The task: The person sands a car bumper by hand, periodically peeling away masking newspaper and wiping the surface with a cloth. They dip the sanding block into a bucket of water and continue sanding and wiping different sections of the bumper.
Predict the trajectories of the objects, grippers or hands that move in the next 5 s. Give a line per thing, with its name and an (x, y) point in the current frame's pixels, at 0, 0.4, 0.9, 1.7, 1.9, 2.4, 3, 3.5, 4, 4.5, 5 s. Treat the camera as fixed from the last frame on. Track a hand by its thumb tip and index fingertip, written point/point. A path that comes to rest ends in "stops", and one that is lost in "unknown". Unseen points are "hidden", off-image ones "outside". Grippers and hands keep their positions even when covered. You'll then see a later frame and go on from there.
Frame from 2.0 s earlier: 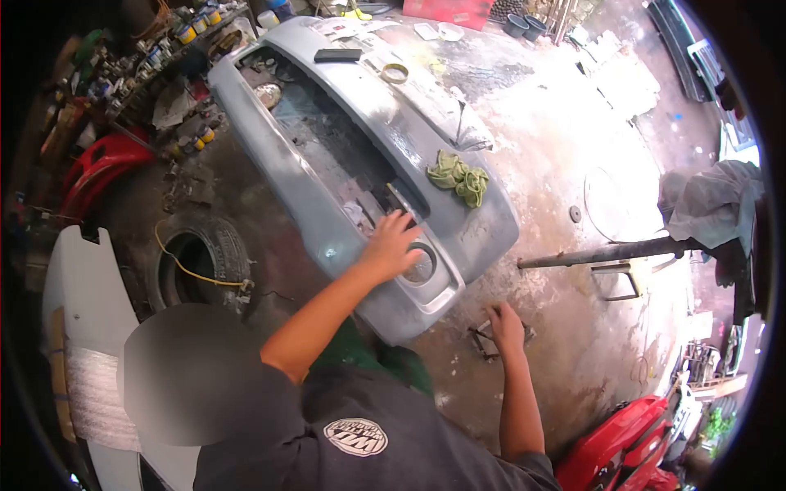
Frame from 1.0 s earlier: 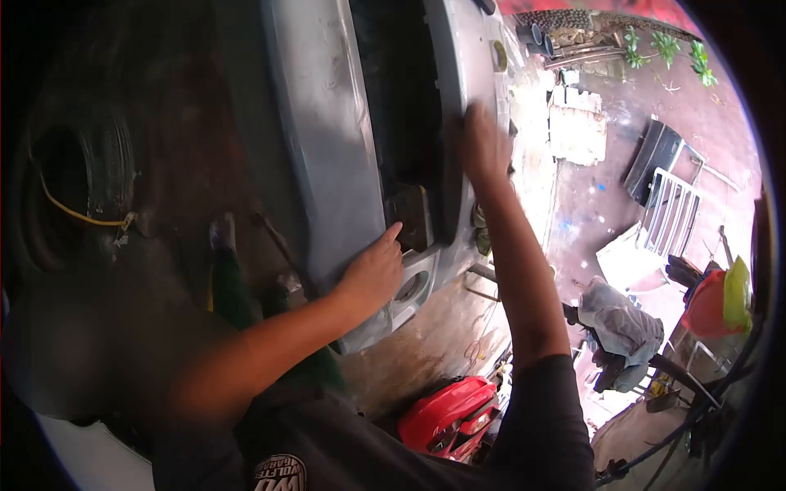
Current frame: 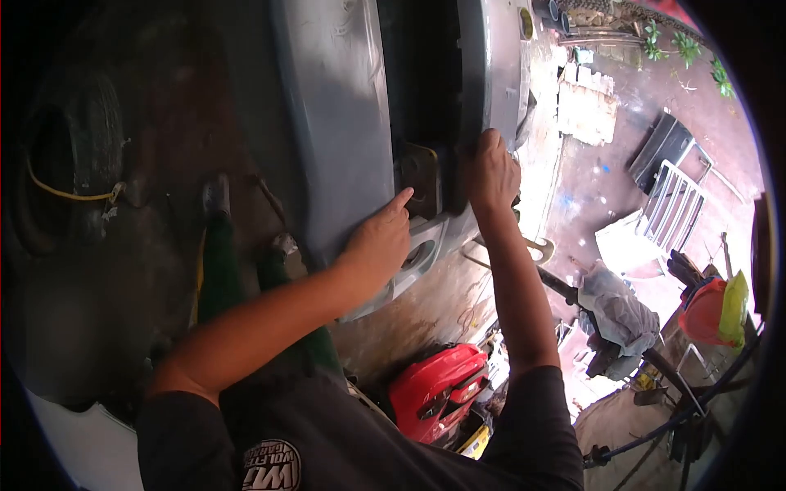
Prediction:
dark sandpaper sheet with yellow backing: (468, 166) (471, 246) (469, 261) (436, 217) (442, 219) (452, 220) (454, 216) (472, 196) (478, 124) (478, 82) (476, 111)
left hand: (396, 242)/(392, 228) (421, 254)/(417, 241) (440, 281)/(435, 273) (406, 246)/(400, 241) (405, 243)/(401, 236) (403, 243)/(398, 237) (402, 246)/(399, 240) (401, 248)/(398, 242) (402, 245)/(398, 241) (399, 252)/(398, 246) (404, 247)/(397, 242)
right hand: (464, 145)/(484, 145) (471, 224)/(486, 225) (467, 267)/(462, 239) (449, 231)/(435, 219) (459, 230)/(444, 219) (467, 228)/(452, 214) (469, 220)/(457, 210) (483, 199)/(470, 191) (497, 131)/(479, 122) (495, 89)/(467, 75) (501, 118)/(473, 100)

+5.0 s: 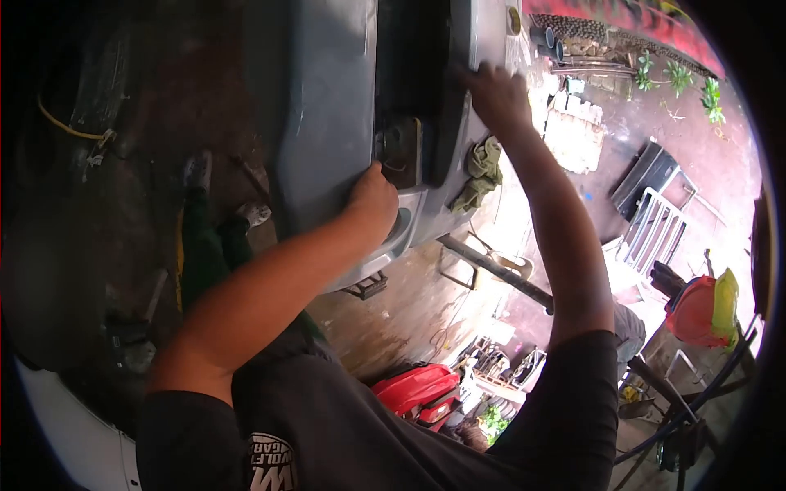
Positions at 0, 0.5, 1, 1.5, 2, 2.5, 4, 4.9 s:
dark sandpaper sheet with yellow backing: (461, 77) (455, 243) (389, 364) (413, 367) (427, 375) (449, 365) (468, 197) (465, 195)
left hand: (380, 208)/(374, 204) (399, 221)/(407, 191) (401, 230)/(434, 201) (412, 351)/(416, 333) (434, 368)/(428, 370) (440, 364)/(443, 341) (473, 210)/(456, 195) (475, 211)/(452, 192)
right hand: (485, 84)/(459, 67) (462, 264)/(458, 236) (383, 367)/(383, 361) (411, 373)/(411, 366) (428, 381)/(427, 373) (450, 371)/(451, 366) (465, 148)/(488, 111) (460, 99)/(456, 87)

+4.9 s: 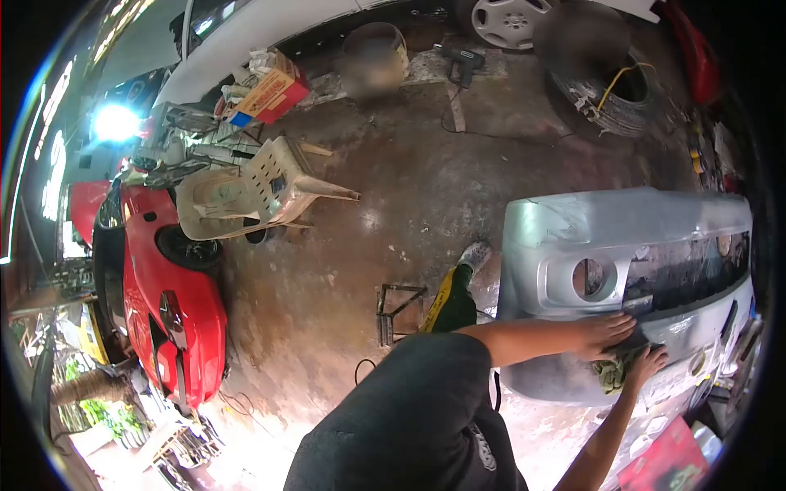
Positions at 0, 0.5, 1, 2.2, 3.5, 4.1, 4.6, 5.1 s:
dark sandpaper sheet with yellow backing: (629, 340) (613, 341) (574, 343) (638, 347) (657, 344) (636, 341) (665, 339) (544, 322)
left hand: (608, 364)/(629, 328) (595, 356)/(622, 331) (548, 355)/(580, 329) (635, 366)/(648, 334) (647, 351)/(668, 338) (621, 350)/(643, 335) (650, 351)/(670, 330) (529, 339)/(545, 312)
right hand: (650, 348)/(657, 341) (651, 347)/(658, 339) (651, 348)/(660, 342) (644, 355)/(664, 350) (646, 359)/(665, 358) (649, 362)/(667, 360) (649, 361)/(666, 359) (665, 325)/(683, 323)

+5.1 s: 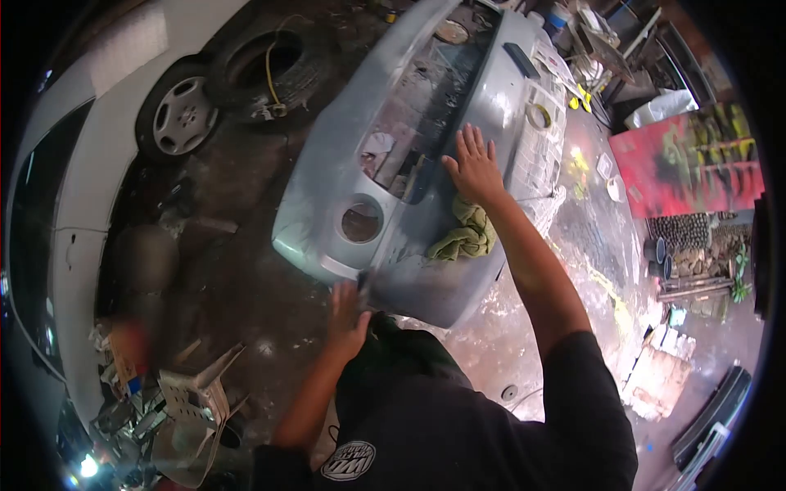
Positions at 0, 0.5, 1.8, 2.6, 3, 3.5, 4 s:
dark sandpaper sheet with yellow backing: (361, 292) (280, 402) (232, 411) (242, 382) (250, 382) (235, 377) (138, 317)
left hand: (368, 313)/(353, 287) (277, 396)/(289, 402) (229, 406)/(242, 411) (241, 378)/(251, 388) (243, 377)/(242, 384) (236, 375)/(235, 378) (134, 315)/(143, 315)
right hand: (446, 158)/(461, 131) (419, 216)/(430, 183) (437, 211)/(433, 187) (444, 222)/(429, 197) (437, 230)/(424, 207) (310, 301)/(297, 289) (222, 263)/(218, 253)

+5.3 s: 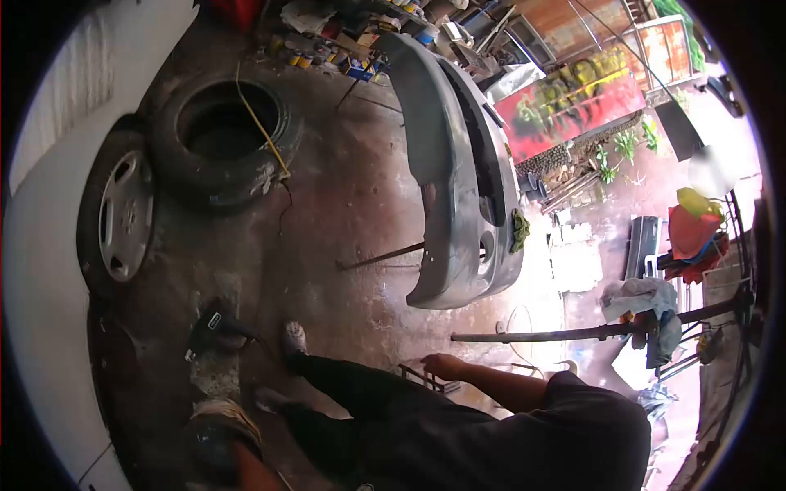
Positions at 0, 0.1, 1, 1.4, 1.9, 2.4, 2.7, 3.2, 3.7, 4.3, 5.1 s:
dark sandpaper sheet with yellow backing: hidden hidden (207, 451) (212, 458) (202, 465) (202, 467) (206, 467) (218, 478) (230, 490) (407, 440) (539, 395)
left hand: (254, 445)/(250, 442) (253, 440)/(249, 438) (210, 457)/(203, 452) (203, 460)/(201, 460) (204, 470)/(197, 469) (208, 470)/(195, 466) (202, 464)/(197, 458) (241, 448)/(220, 433) outside/(218, 482) (388, 435)/(390, 429) (539, 378)/(537, 377)
right hand: (423, 372)/(420, 368) (440, 394)/(435, 388) (415, 423)/(410, 415) (415, 416)/(412, 409) (414, 419)/(413, 415) (413, 425)/(410, 418) (417, 427)/(414, 419) (449, 442)/(447, 434) (405, 416)/(401, 405) (429, 441)/(430, 430) (538, 407)/(548, 399)

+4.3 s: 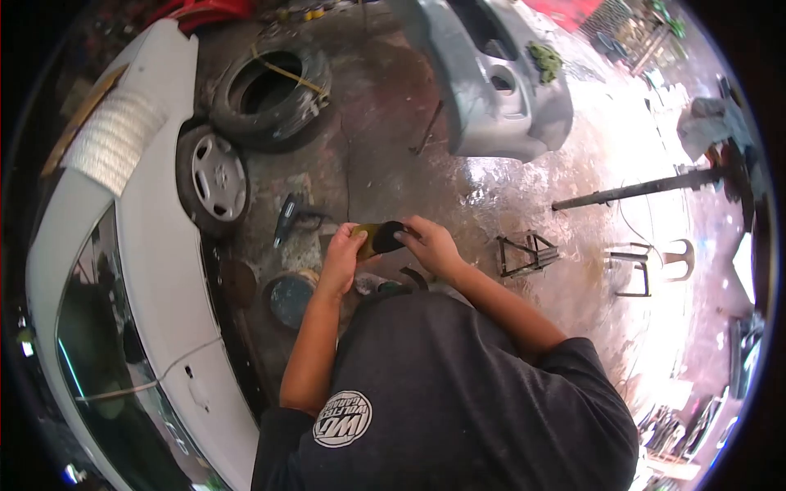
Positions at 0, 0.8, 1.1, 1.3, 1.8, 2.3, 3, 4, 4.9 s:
dark sandpaper sheet with yellow backing: (379, 238) (564, 208) (574, 214) (571, 201) (596, 142) (616, 130) (551, 73) (529, 52) (503, 18)
green cloth: (544, 60) (544, 60) (544, 60) (544, 60) (544, 60) (544, 60) (546, 36) (455, 32) (455, 32)
left hand: (360, 232)/(364, 228) (551, 180)/(551, 181) (570, 194)/(569, 198) (566, 188)/(562, 188) (588, 128)/(590, 132) (578, 91)/(570, 71) (549, 32)/(542, 26) (467, 38)/(454, 19) (467, 38)/(453, 19)
right hand: (400, 240)/(405, 230) (575, 231)/(586, 218) (581, 216)/(576, 214) (572, 203)/(573, 204) (608, 144)/(597, 133) (625, 132)/(616, 123) (550, 73)/(542, 58) (524, 55)/(515, 37) (494, 15)/(492, 2)

